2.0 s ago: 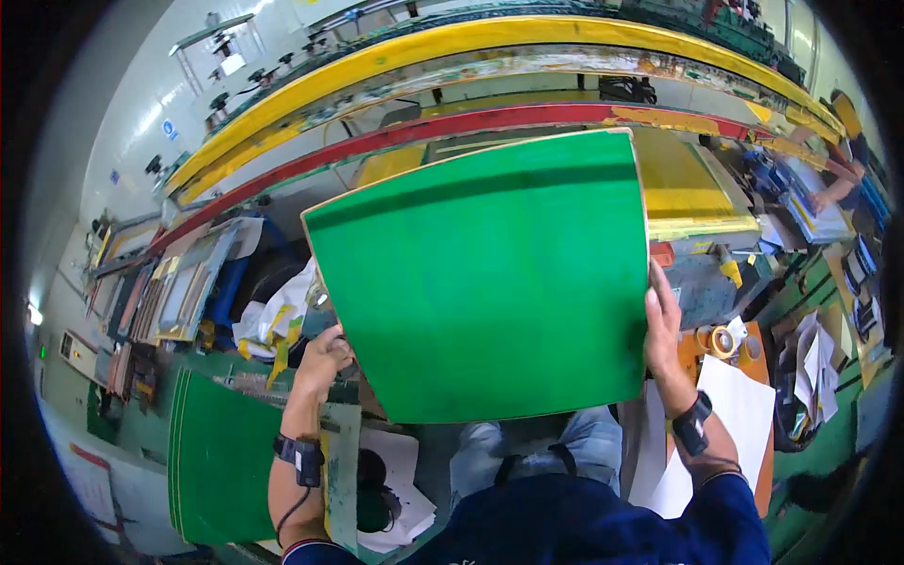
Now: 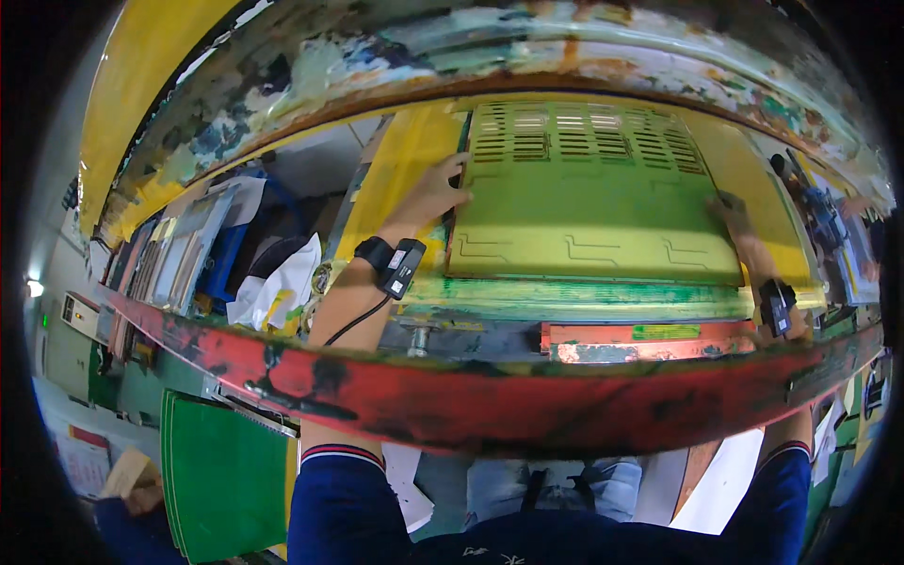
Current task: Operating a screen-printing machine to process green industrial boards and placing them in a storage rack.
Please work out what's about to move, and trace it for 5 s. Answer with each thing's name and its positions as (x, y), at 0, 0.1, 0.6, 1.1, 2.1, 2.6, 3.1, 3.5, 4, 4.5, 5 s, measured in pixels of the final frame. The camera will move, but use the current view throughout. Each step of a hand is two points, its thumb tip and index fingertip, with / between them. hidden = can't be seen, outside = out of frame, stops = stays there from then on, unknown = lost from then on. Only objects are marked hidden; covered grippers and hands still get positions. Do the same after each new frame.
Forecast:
green circuit board: (586, 198) (588, 197) (588, 197) (588, 192) (650, 235) (650, 235) (650, 235) hidden hidden hidden hidden
left hand: (473, 196)/(472, 156) (475, 196)/(475, 155) (466, 209)/(462, 172) (461, 251)/(453, 221) (402, 384)/(406, 329) unknown
right hand: (709, 200)/(709, 196) (710, 201)/(709, 197) (714, 205)/(710, 199) (702, 191)/(702, 190) (660, 426)/(677, 408) (680, 406)/(694, 388) unknown

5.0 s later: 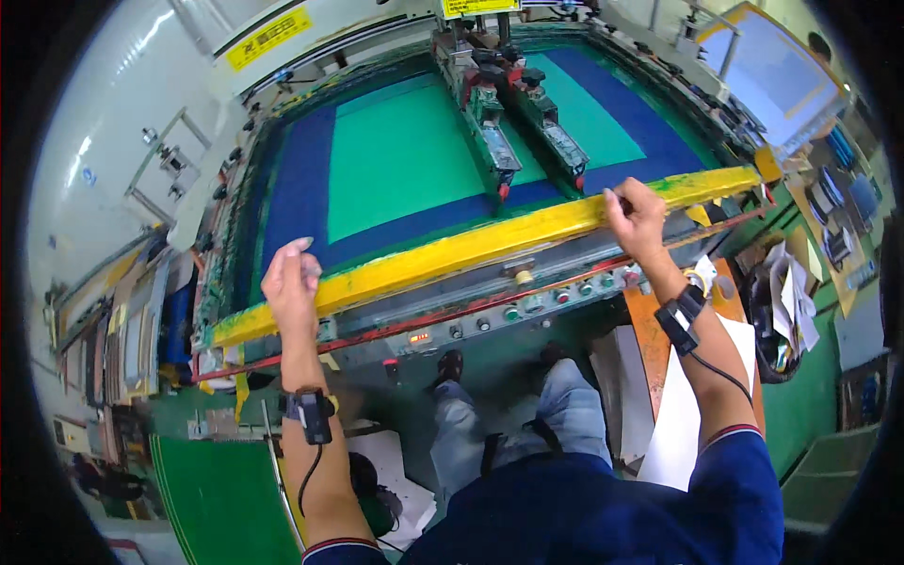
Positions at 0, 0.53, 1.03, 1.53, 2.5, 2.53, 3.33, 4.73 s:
left hand: (292, 246)/(306, 242) (295, 248)/(307, 242) (297, 248)/(310, 242) (299, 245)/(310, 239) (306, 247)/(319, 243) (306, 247)/(318, 243) (323, 243)/(329, 232) (383, 304)/(384, 296)
right hand: (609, 192)/(620, 202) (610, 190)/(621, 202) (611, 192)/(622, 204) (610, 192)/(620, 202) (580, 248)/(572, 221) (574, 254)/(563, 224) (590, 263)/(579, 230) (585, 303)/(571, 287)

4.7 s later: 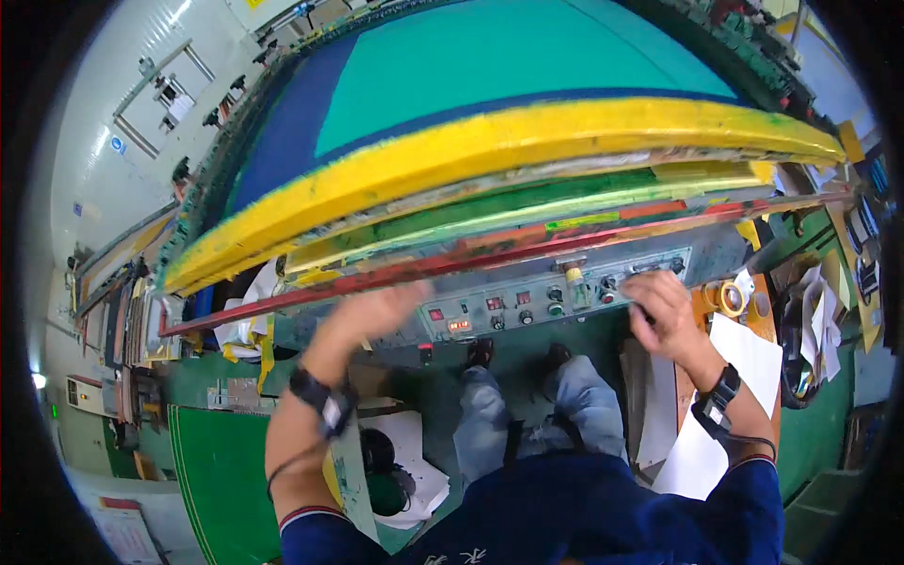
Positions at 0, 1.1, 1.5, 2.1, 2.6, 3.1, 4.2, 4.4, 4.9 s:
green circuit board: (466, 209) (461, 157) (317, 362) (304, 553) (213, 510) (203, 499) (251, 488) stops
left hand: (424, 291)/(425, 282) (312, 211)/(310, 216) (261, 510)/(276, 510) outside outside outside unknown
right hand: (638, 310)/(628, 292) (599, 73)/(585, 80) (452, 179)/(413, 203) (274, 464)/(228, 427) (227, 403)/(192, 377) (203, 409)/(177, 401) (147, 487)/(118, 449) (225, 497)/(205, 469) (600, 287)/(579, 296)

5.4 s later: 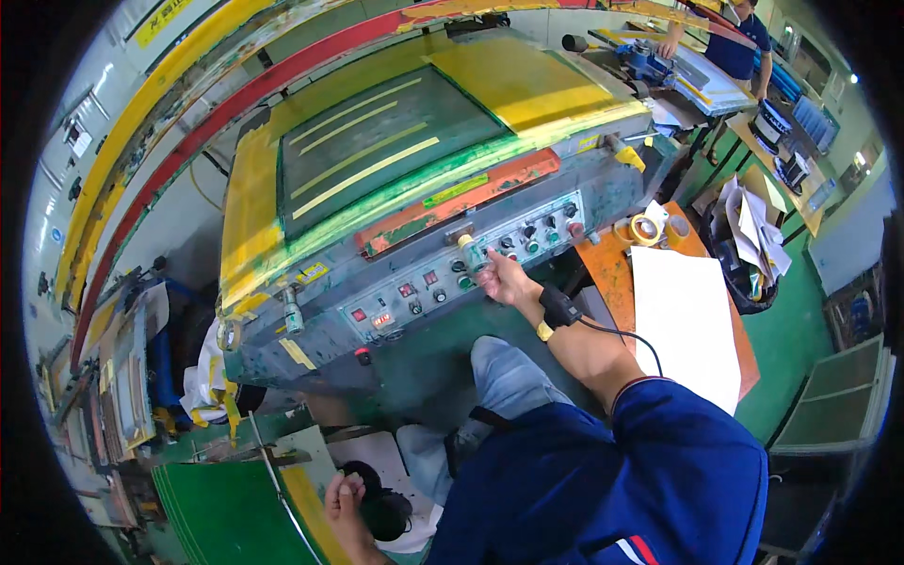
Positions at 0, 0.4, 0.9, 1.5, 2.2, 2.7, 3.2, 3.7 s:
left hand: (342, 486)/(341, 476) (352, 474)/(350, 464) (361, 478)/(360, 466) (361, 468)/(362, 458) stops
right hand: (489, 248)/(485, 266) (484, 250)/(491, 271) (491, 262)/(501, 263) (493, 269)/(504, 260) (491, 268)/(500, 263) (459, 269)/(467, 279) (459, 269)/(476, 272) (458, 277)/(473, 273)

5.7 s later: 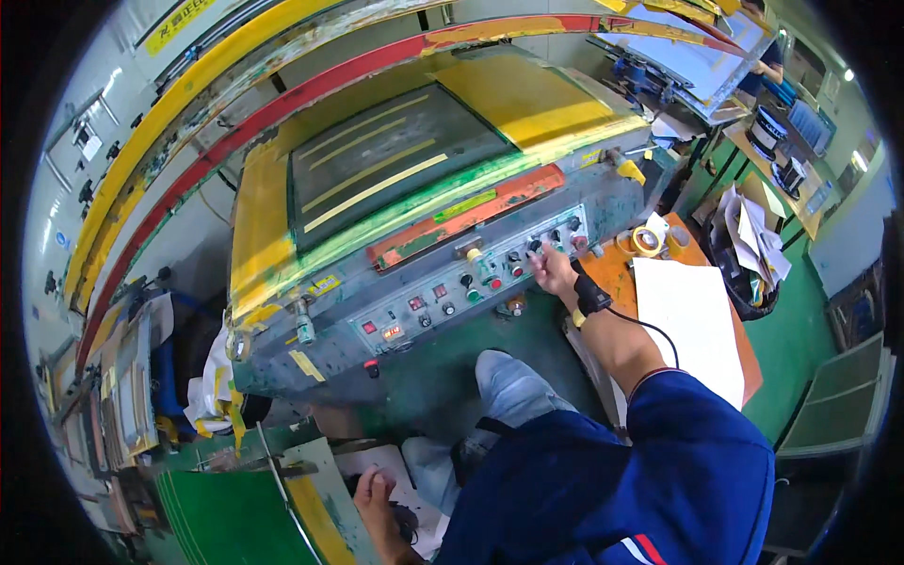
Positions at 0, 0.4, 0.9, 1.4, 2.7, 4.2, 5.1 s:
green circuit board: (240, 523) (240, 523) (240, 523) (240, 523) (268, 564) hidden hidden
metal slotted rack with green boards: (254, 511) (254, 511) (254, 511) (254, 511) (273, 553) hidden hidden
left hand: (379, 480)/(376, 470) (381, 476)/(380, 466) (389, 474)/(387, 464) (378, 485)/(378, 476) outside outside (806, 429)/(801, 432)
right hand: (546, 238)/(529, 253) (551, 262)/(559, 250) (548, 291)/(548, 288) (445, 365)/(445, 359) (232, 441)/(244, 450) unknown

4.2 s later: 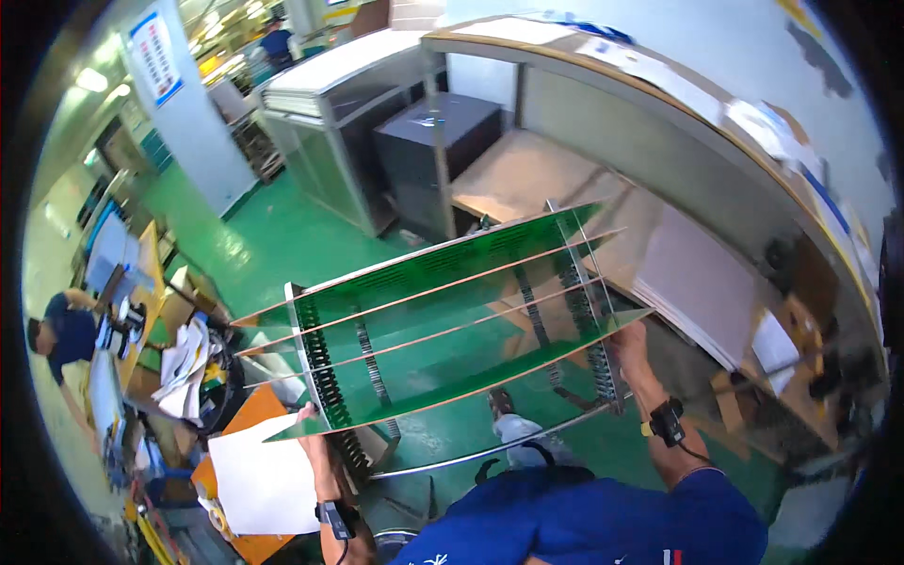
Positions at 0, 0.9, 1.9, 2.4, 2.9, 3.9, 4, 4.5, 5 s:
green circuit board: (473, 370) (245, 174) (115, 144) (94, 176) (108, 172) (141, 141) (144, 141) (141, 159) (131, 190)
metal slotted rack with green boards: (459, 346) (245, 181) (130, 146) (105, 183) (115, 181) (142, 150) (146, 150) (143, 163) (133, 193)
left hand: (308, 405)/(316, 407) (201, 294)/(207, 295) (92, 194)/(96, 192) (81, 213)/(84, 213) (91, 208)/(92, 209) (121, 158)/(122, 157) (125, 157)/(127, 156) (134, 181)/(135, 180) (128, 216)/(129, 216)
right hand: (618, 318)/(615, 332) (319, 135)/(317, 143) (155, 87)/(155, 92) (120, 136)/(120, 138) (132, 146)/(132, 150) (168, 110)/(169, 112) (171, 110)/(172, 112) (168, 133)/(168, 135) (147, 171)/(148, 171)

